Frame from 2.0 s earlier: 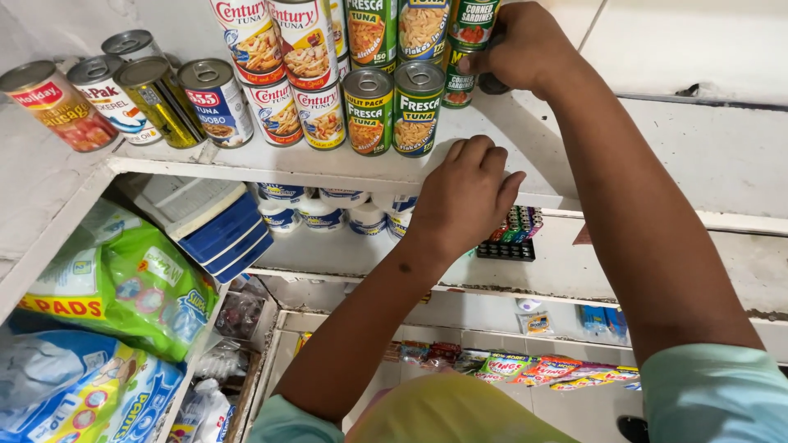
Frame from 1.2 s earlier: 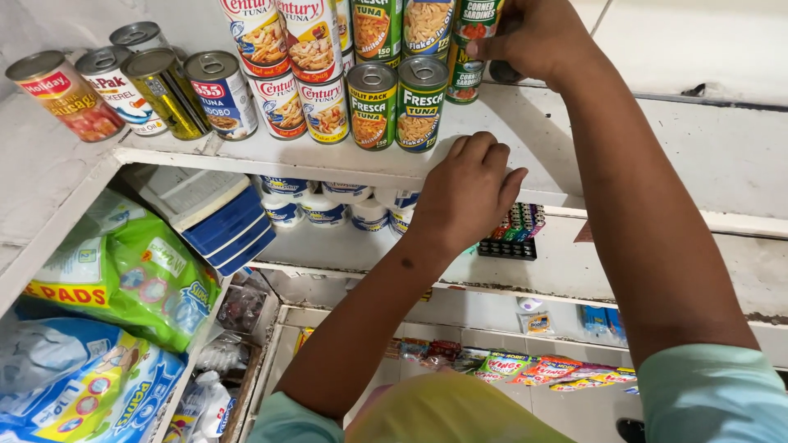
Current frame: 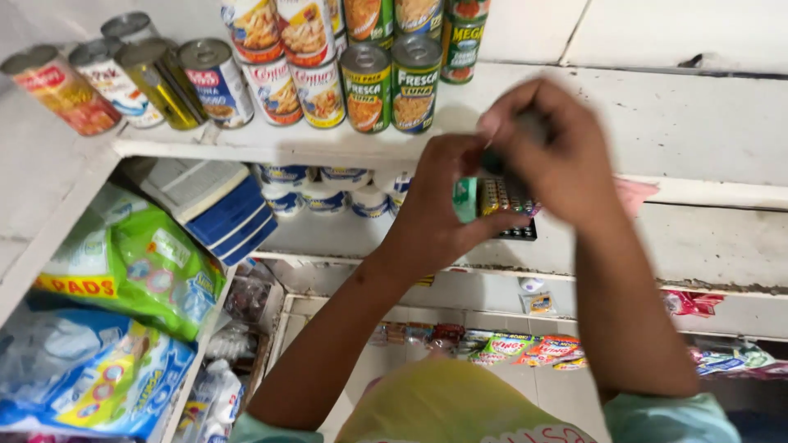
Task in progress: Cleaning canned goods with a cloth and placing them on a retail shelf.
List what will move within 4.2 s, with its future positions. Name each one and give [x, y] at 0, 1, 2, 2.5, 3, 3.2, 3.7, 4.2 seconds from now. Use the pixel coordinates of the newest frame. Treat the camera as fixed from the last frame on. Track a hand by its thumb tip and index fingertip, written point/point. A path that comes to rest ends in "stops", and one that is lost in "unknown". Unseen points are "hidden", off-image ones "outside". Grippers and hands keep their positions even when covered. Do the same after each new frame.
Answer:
gray and blue cloth: [517, 145] outside outside outside outside outside outside outside
left hand: [517, 214]/[486, 147] outside outside outside outside outside outside outside
right hand: [494, 122]/[504, 119] outside outside outside outside outside outside outside

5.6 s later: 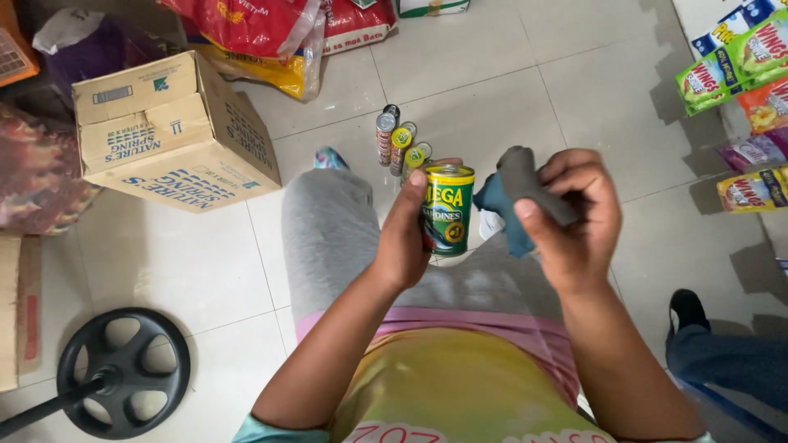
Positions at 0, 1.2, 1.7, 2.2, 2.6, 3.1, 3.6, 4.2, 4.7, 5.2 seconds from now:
gray and blue cloth: [522, 197] [517, 162] [512, 157] [518, 171] [508, 237] [513, 235] [514, 238] [520, 203] [491, 192] [506, 169]
green Mega sardines can with yellow lid: [447, 210] [483, 195] [482, 191] [487, 204] [487, 218] [474, 217] [454, 216] [477, 213] [461, 197] [471, 206]
left hand: [415, 174]/[459, 166] [457, 160]/[491, 153] [457, 150]/[492, 153] [476, 172]/[498, 175] [477, 199]/[497, 196] [449, 180]/[493, 179] [430, 207]/[479, 178] [485, 193]/[490, 177] [439, 156]/[476, 149] [455, 161]/[481, 153]
right hand: [522, 206]/[552, 200] [518, 156]/[542, 137] [520, 142]/[548, 129] [533, 150]/[549, 149] [522, 214]/[539, 207] [526, 207]/[537, 203] [533, 219]/[538, 210] [539, 174]/[548, 173] [497, 172]/[519, 165] [499, 163]/[528, 151]

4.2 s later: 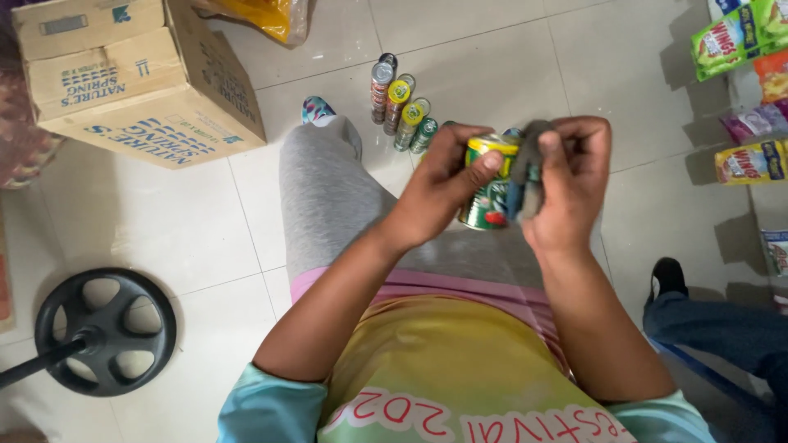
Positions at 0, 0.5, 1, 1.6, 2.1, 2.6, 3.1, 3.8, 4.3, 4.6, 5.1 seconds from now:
gray and blue cloth: [527, 170] [499, 158] [516, 131] [529, 145] [538, 185] [546, 179] [536, 185] [496, 213] [502, 212] [537, 183] [537, 188]
green Mega sardines can with yellow lid: [488, 182] [469, 162] [480, 173] [491, 196] [502, 223] [506, 216] [502, 209] [488, 187] [492, 185] [506, 215] [506, 214]
left hand: [490, 158]/[494, 140] [442, 115]/[482, 108] [460, 121]/[486, 112] [482, 152]/[498, 144] [489, 172]/[522, 171] [503, 172]/[517, 179] [481, 166]/[498, 173] [460, 156]/[486, 152] [476, 159]/[491, 149] [485, 171]/[513, 162] [480, 166]/[523, 168]
right hand: [550, 137]/[560, 136] [507, 134]/[532, 127] [510, 124]/[543, 110] [525, 134]/[559, 127] [531, 175]/[559, 168] [548, 170]/[572, 168] [533, 174]/[559, 169] [493, 212]/[520, 201] [500, 210]/[526, 201] [533, 182]/[559, 175] [536, 175]/[557, 172]

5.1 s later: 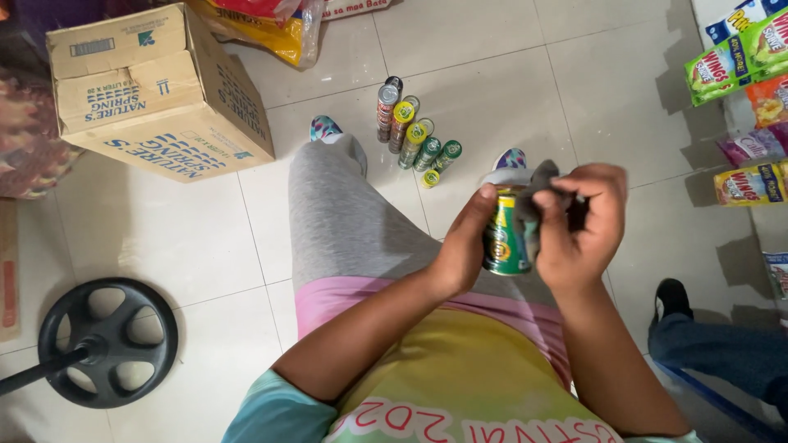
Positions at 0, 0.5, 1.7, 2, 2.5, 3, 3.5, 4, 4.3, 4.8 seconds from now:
gray and blue cloth: [537, 207] [520, 215] [521, 215] [541, 206] [551, 191] [565, 203] [609, 192] [693, 203] [555, 221] [564, 128]
green Mega sardines can with yellow lid: [506, 231] [495, 214] [499, 207] [507, 222] [512, 206] [524, 199] [532, 205] [521, 182] [522, 188] [537, 94]
left hand: [483, 185]/[523, 188] [463, 177]/[492, 176] [475, 175]/[496, 164] [494, 184]/[502, 170] [499, 173]/[522, 156] [519, 208]/[518, 149] [533, 237]/[545, 163] [515, 210]/[535, 139] [506, 212]/[550, 148] [509, 115]/[553, 49]
right hand: [536, 194]/[555, 192] [513, 215]/[544, 201] [507, 219]/[538, 208] [536, 207]/[567, 197] [540, 190]/[569, 181] [555, 206]/[587, 194] [675, 176]/[639, 135] [653, 205]/[713, 144] [552, 208]/[558, 173] [544, 124]/[561, 108]

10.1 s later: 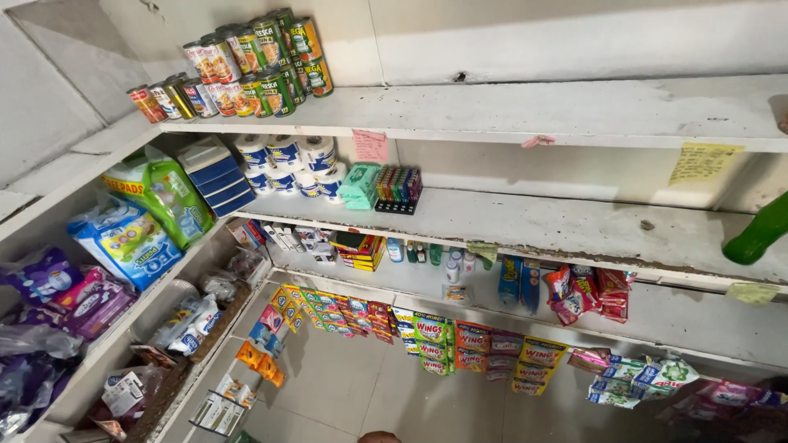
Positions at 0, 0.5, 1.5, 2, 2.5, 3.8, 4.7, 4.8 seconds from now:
gray and blue cloth: hidden hidden hidden [365, 277] [279, 235] [305, 188] [330, 116] [328, 112]
green Mega sardines can with yellow lid: hidden outside outside [277, 358] [296, 260] [277, 177] [315, 95] [313, 97]
right hand: outside/[602, 421] [696, 438]/[660, 400] [480, 393]/[462, 367] [364, 268]/[361, 255] [294, 238]/[276, 224] [297, 198]/[298, 172] [320, 117]/[333, 92] [315, 112]/[324, 90]

